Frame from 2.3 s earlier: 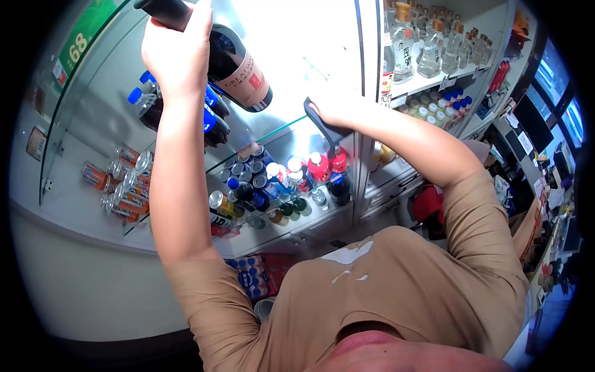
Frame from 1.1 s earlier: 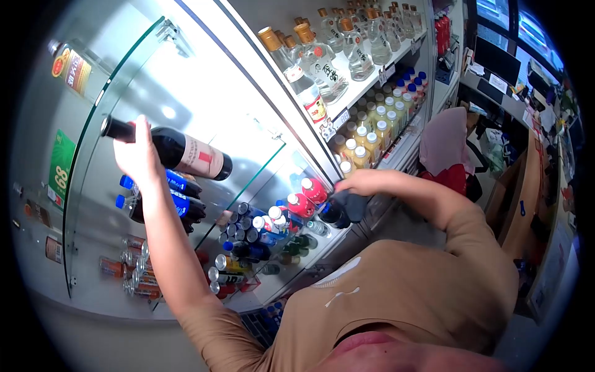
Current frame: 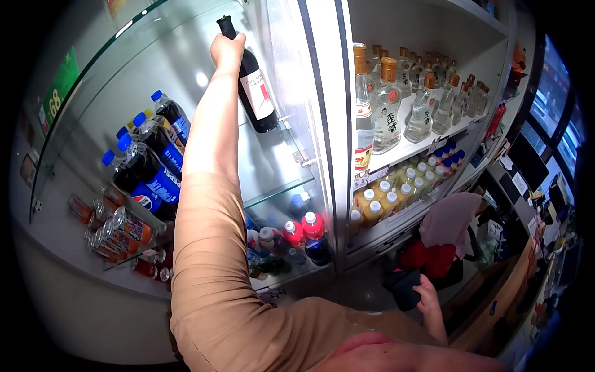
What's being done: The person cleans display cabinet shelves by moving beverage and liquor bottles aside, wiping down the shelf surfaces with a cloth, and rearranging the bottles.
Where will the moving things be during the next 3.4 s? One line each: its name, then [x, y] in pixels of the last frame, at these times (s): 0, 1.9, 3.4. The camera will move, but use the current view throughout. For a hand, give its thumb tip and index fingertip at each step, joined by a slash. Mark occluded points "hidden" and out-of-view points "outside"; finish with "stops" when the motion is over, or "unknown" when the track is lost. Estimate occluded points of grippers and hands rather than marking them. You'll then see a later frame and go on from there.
dark wine bottle: [252, 84] [244, 96] [244, 96]
dark gray and pink cloth: [403, 287] [321, 106] [315, 111]
Pepsi bottle: [154, 173] [219, 148] [274, 139]
Pepsi bottle: hidden [173, 173] [170, 158]
left hand: [243, 35]/[233, 41] [216, 78]/[198, 78] [152, 115]/[145, 108]
right hand: [414, 289]/[412, 274] [256, 31]/[263, 28] [251, 20]/[261, 19]

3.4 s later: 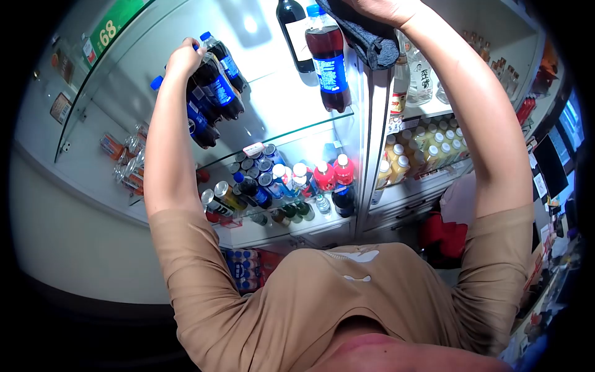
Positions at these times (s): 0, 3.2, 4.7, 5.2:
Pepsi bottle: [218, 87] [296, 72] stops
Pepsi bottle: hidden [198, 98] hidden [233, 54]
yellow-capped iced tea bottle: hidden [217, 81] [217, 83] [186, 123]
left hand: [204, 49]/[196, 44] [183, 62]/[173, 58] [203, 52]/[197, 50] [173, 84]/[164, 85]

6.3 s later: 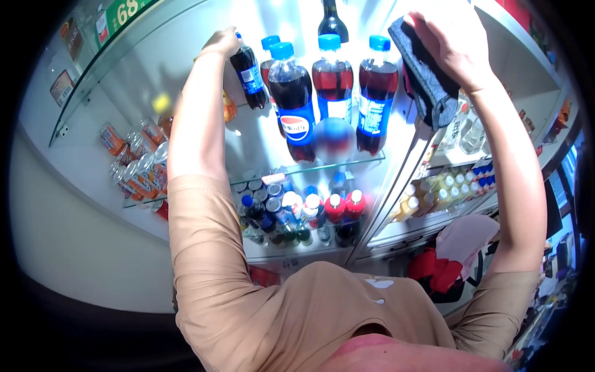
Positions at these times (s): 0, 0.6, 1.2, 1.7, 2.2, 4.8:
dark gray and pink cloth: [425, 76] [425, 75] [425, 75] [429, 86] [434, 111] hidden
Pepsi bottle: [249, 74] [290, 42] [304, 50] stops
yellow-capped iced tea bottle: [229, 106] [229, 106] [229, 106] [222, 96] [228, 120] hidden
left hand: [239, 40]/[234, 29] [285, 29]/[276, 22] [313, 28]/[299, 26] [211, 60]/[210, 59] [213, 81]/[207, 78] unknown
right hand: [414, 16]/[408, 8] [419, 9]/[413, 5] [413, 11]/[411, 6] [417, 15]/[416, 12] [423, 21]/[420, 15] unknown

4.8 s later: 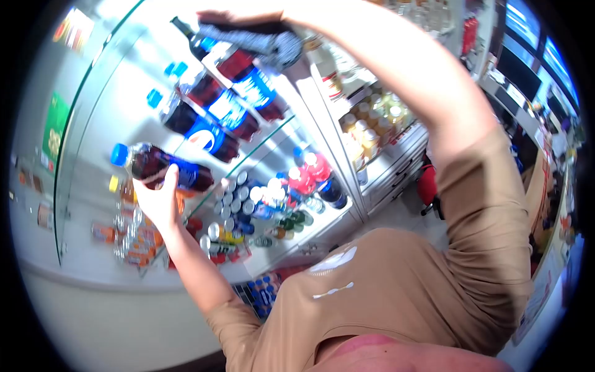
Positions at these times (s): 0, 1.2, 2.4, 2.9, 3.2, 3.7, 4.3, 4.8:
dark gray and pink cloth: hidden [248, 41] [352, 153] [383, 176] [364, 171] [328, 71] outside outside

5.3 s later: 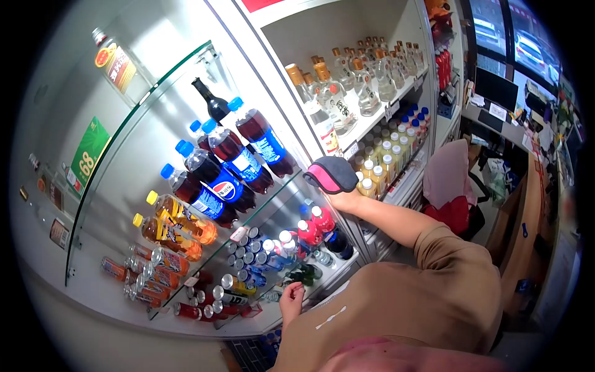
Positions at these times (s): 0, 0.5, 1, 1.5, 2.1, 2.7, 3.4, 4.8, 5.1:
dark gray and pink cloth: [331, 175] [339, 165] [384, 175] [406, 241] [405, 265] [386, 295] [409, 317] [402, 359] [405, 346]
orange plastic stool: hidden hidden hidden hidden [378, 315] [378, 315] [378, 315] [419, 276] [426, 266]
left hand: [302, 289]/[299, 284] [307, 241]/[306, 233] [331, 134]/[338, 122] [331, 130]/[332, 124] [324, 130]/[327, 122] [351, 301]/[347, 287] [393, 363]/[382, 364] [402, 359]/[397, 359] [405, 347]/[399, 347]
right hand: [318, 182]/[315, 172] [329, 175]/[322, 164] [374, 187]/[371, 175] [404, 233]/[406, 227] [403, 258]/[404, 253] [385, 290]/[381, 288] [408, 315]/[403, 314] [431, 268]/[433, 262] [441, 277]/[443, 272]

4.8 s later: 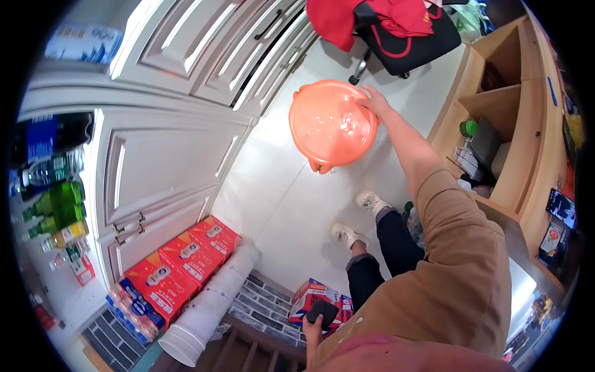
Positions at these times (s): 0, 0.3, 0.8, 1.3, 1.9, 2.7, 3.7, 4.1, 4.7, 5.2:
dark gray and pink cloth: [322, 312] [318, 300] [279, 258] [277, 196] hidden outside outside hidden hidden hidden
orange plastic stool: [332, 124] [341, 98] [341, 98] [341, 98] [341, 98] [341, 98] [341, 98] [341, 98] [341, 98] hidden
left hand: [321, 315]/[313, 312] [317, 304]/[305, 300] [276, 259]/[265, 251] [270, 198]/[249, 190] unknown
right hand: [355, 105]/[359, 91] [384, 127]/[388, 115] [472, 165]/[475, 151] [542, 137]/[551, 126] [543, 136]/[548, 123] [540, 142]/[549, 126] [529, 110]/[530, 102] unknown

